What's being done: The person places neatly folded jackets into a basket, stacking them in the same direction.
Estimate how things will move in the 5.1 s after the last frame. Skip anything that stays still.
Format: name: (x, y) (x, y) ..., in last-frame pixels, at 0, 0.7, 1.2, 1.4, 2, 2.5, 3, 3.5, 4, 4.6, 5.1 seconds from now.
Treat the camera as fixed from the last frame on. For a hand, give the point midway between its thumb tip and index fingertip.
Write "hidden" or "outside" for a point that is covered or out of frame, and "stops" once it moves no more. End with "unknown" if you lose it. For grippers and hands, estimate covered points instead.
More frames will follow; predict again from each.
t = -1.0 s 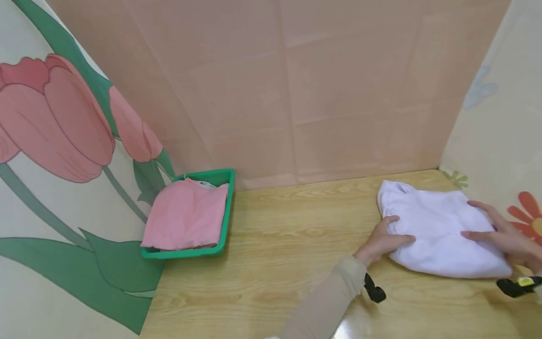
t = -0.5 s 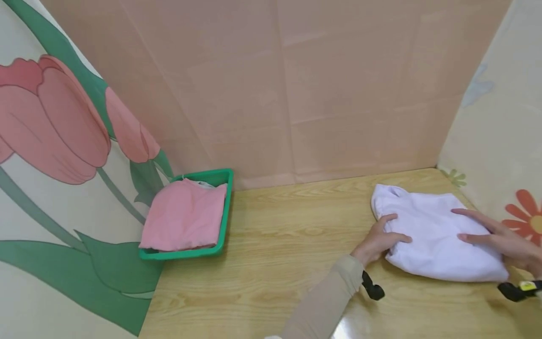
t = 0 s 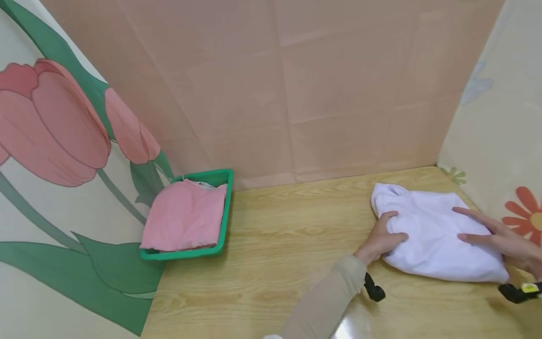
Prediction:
folded white jacket: (436, 234) (431, 236) (421, 229) (415, 226) (392, 215) (371, 211) (356, 206) (337, 205) (319, 203) (293, 201) (274, 197)
left hand: (414, 226) (405, 227) (394, 217) (389, 214) (367, 204) (350, 199) (333, 193) (313, 192) (296, 191) (270, 189) (251, 186)
right hand: (467, 220) (463, 220) (453, 212) (447, 209) (424, 201) (404, 197) (388, 190) (370, 189) (352, 187) (325, 184) (307, 180)

